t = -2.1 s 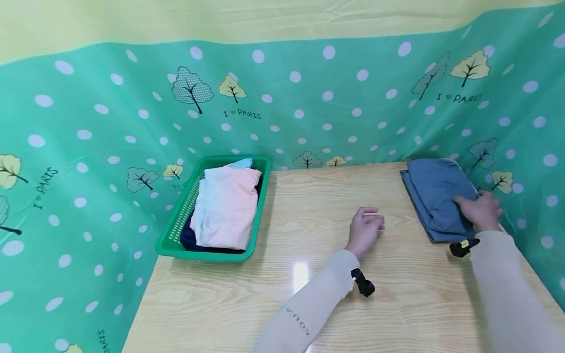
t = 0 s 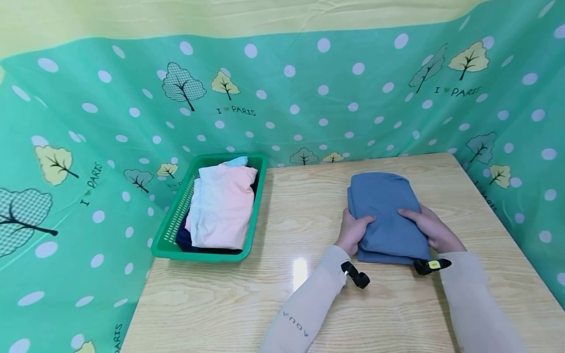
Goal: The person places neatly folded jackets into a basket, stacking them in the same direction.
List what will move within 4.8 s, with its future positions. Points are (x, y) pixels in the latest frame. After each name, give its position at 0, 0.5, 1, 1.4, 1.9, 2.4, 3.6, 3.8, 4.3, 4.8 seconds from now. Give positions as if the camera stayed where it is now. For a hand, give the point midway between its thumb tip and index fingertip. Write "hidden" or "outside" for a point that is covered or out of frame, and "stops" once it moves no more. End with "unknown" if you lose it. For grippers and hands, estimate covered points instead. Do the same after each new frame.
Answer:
folded blue jacket: (386, 217) (381, 214) (367, 214) (357, 213) (343, 213) (326, 212) (256, 201) (247, 198) (224, 194) (217, 192)
left hand: (365, 211) (365, 211) (350, 206) (341, 200) (326, 198) (307, 197) (235, 182) (225, 181) (199, 176) (189, 178)
right hand: (401, 204) (397, 200) (385, 199) (379, 200) (364, 206) (347, 207) (281, 198) (272, 195) (249, 191) (240, 188)

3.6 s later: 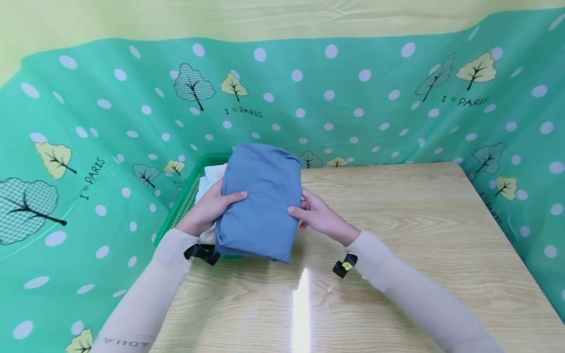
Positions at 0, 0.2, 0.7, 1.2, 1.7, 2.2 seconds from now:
folded blue jacket: (260, 201) (251, 197) (229, 192) (222, 190) (218, 188) (219, 198)
left hand: (240, 181) (230, 179) (205, 174) (195, 176) (190, 173) (195, 188)
right hand: (284, 198) (275, 195) (253, 190) (244, 188) stops

